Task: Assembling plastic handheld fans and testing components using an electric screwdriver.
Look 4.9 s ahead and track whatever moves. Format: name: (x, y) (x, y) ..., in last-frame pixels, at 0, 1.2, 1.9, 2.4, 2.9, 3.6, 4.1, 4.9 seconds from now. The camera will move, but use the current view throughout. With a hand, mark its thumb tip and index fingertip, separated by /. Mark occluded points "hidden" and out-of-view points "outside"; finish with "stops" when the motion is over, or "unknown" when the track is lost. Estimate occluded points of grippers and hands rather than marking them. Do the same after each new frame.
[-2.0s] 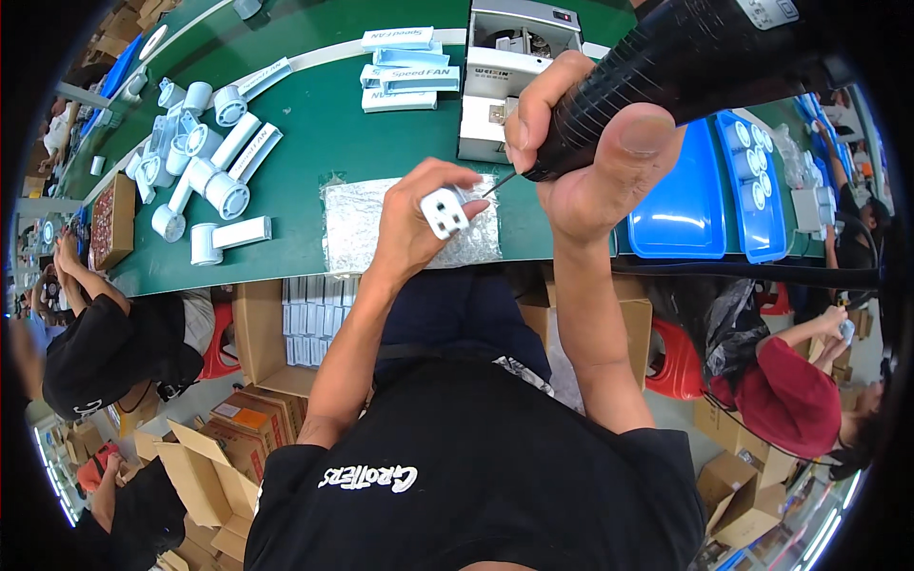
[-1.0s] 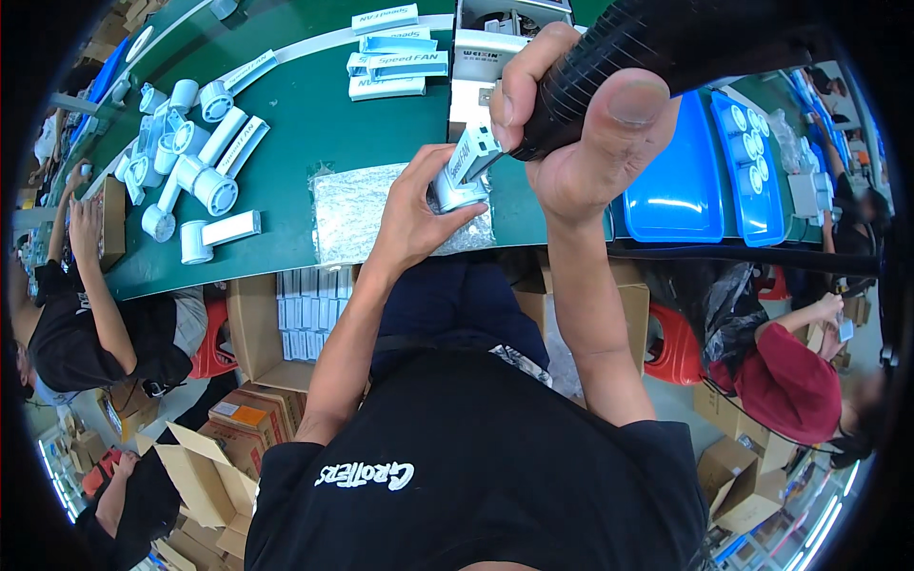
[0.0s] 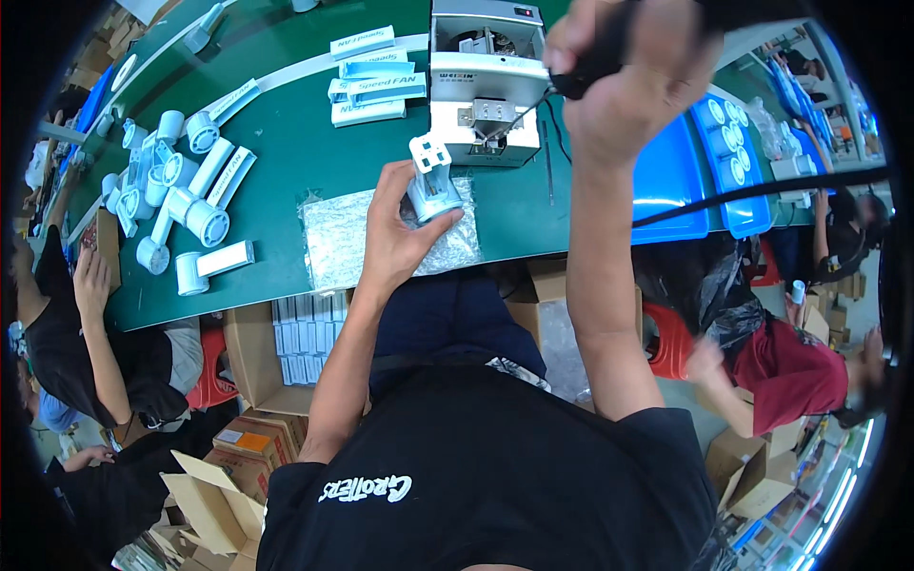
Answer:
black electric screwdriver: (643, 31) (632, 67) (545, 41) (556, 36) (601, 20) (650, 44) (585, 41) (589, 45)
right hand: outside (696, 119)/outside (479, 37)/outside (512, 74)/(499, 40) outside (706, 24)/outside (529, 74)/(530, 33) (534, 100)/(513, 48)

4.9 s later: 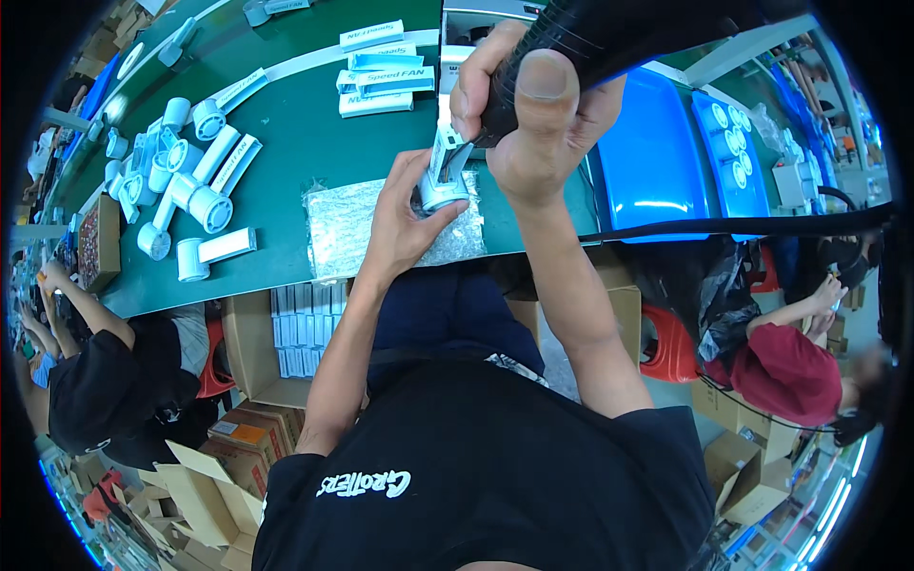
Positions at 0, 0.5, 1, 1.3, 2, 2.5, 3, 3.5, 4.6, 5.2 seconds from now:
black electric screwdriver: (593, 40) (612, 50) (606, 53) (587, 54) (631, 50) (655, 44) stops
light blue handheld fan: (446, 168) (447, 169) (447, 170) (448, 173) (454, 171) (322, 13) outside stops
light blue handheld fan: (223, 107) (223, 107) (223, 107) (223, 107) (223, 107) (223, 107) (223, 107) (223, 107) outside outside
left hand: (466, 207)/(448, 152) (466, 207)/(448, 147) (465, 206)/(447, 148) (465, 208)/(447, 152) (470, 207)/(450, 156) (349, 28)/(326, 21) (327, 24)/(325, 18) (303, 108)/(306, 55) outside (252, 167)/(237, 125)
right hand: (540, 88)/(521, 41) (563, 95)/(551, 41) (564, 93)/(546, 45) (508, 51)/outside (579, 71)/outside (562, 178)/(549, 174) (540, 193)/(535, 192) (535, 192)/(532, 189) (524, 192)/(520, 190) (545, 353)/(497, 305)

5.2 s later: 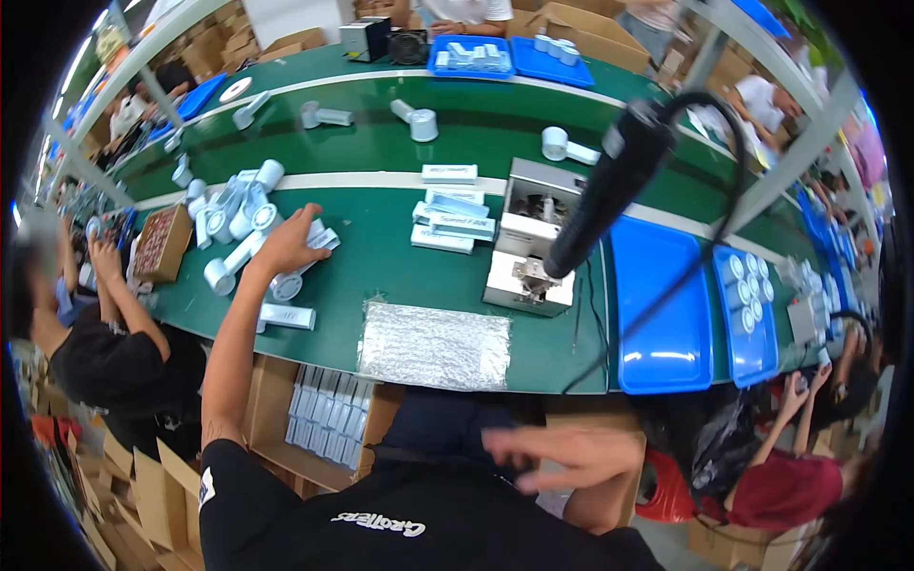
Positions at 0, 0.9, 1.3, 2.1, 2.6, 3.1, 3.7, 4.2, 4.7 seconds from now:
light blue handheld fan: (297, 268) (450, 118) (622, 118) (599, 145) stops
light blue handheld fan: (293, 243) (430, 92) (447, 96) (480, 83) (679, 185) stops
left hand: (327, 255)/(324, 213) (460, 62)/(439, 59) (462, 77)/(460, 74) (459, 27)/(466, 15) (269, 164)/(279, 149) (213, 300)/(175, 214) (168, 471)/(38, 332) (249, 312)/(252, 265) (270, 332)/(279, 290)
right hand: (538, 475)/(507, 431) (421, 107)/(441, 87) (624, 105)/(637, 113) (521, 119)/(500, 91) (678, 184)/(677, 194) (693, 206)/(688, 204) (634, 415)/(610, 386) (550, 423)/(528, 401) (582, 358)/(579, 353)

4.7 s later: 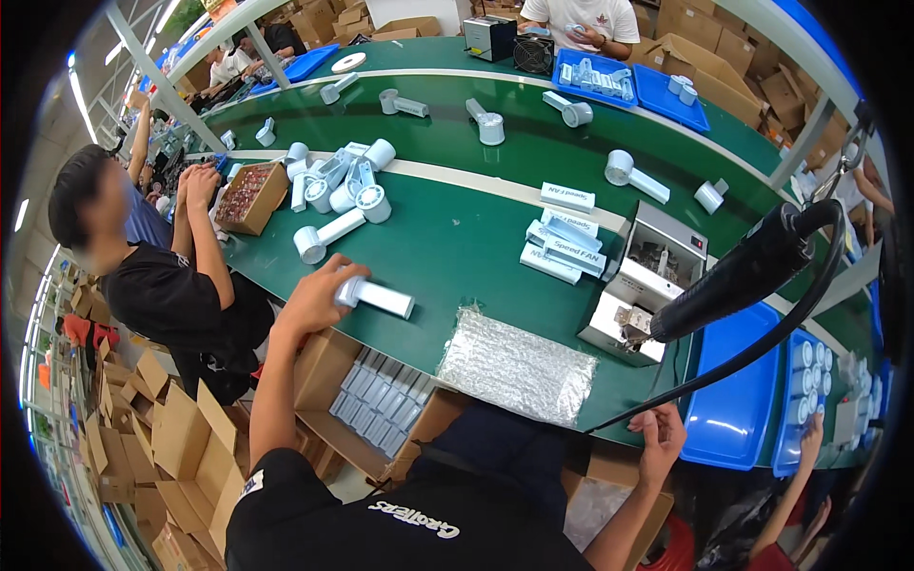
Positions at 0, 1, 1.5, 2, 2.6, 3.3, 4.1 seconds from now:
light blue handheld fan: (367, 294) (802, 421) (724, 387) stops
empty blue plastic tray: (731, 388) (731, 388) (731, 388) (734, 383) (752, 432) (702, 407) (747, 376)
blue tray holding fan parts: (803, 400) (803, 400) (803, 400) (803, 400) (803, 400) (804, 412) (763, 416)
left hand: (350, 310)/(370, 271) (434, 327)/(434, 320) (436, 324)/(436, 319) (468, 339)/(462, 334) (602, 463)/(627, 406) (625, 417)/(629, 392) (686, 365)/(675, 334)
right hand: (649, 412)/(647, 406) (783, 413)/(800, 413) (754, 422)/(778, 419) (742, 411)/(761, 414) (756, 469)/(749, 472) (775, 424)/(781, 429) (697, 418)/(713, 412)

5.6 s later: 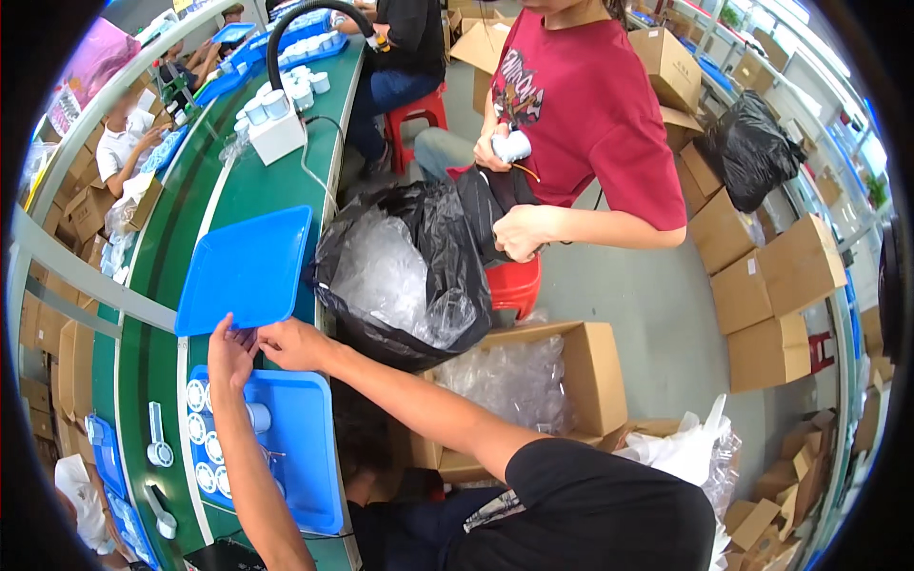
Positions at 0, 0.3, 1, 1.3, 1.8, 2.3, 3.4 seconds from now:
left hand: (225, 310)/(244, 308) (221, 317)/(238, 313) (340, 456)/(330, 433) outside outside unknown
right hand: (263, 347)/(264, 346) (263, 342)/(267, 341) (262, 332)/(261, 326) (264, 323)/(264, 319) (260, 299)/(259, 292) (262, 279)/(254, 276) (259, 326)/(253, 296)

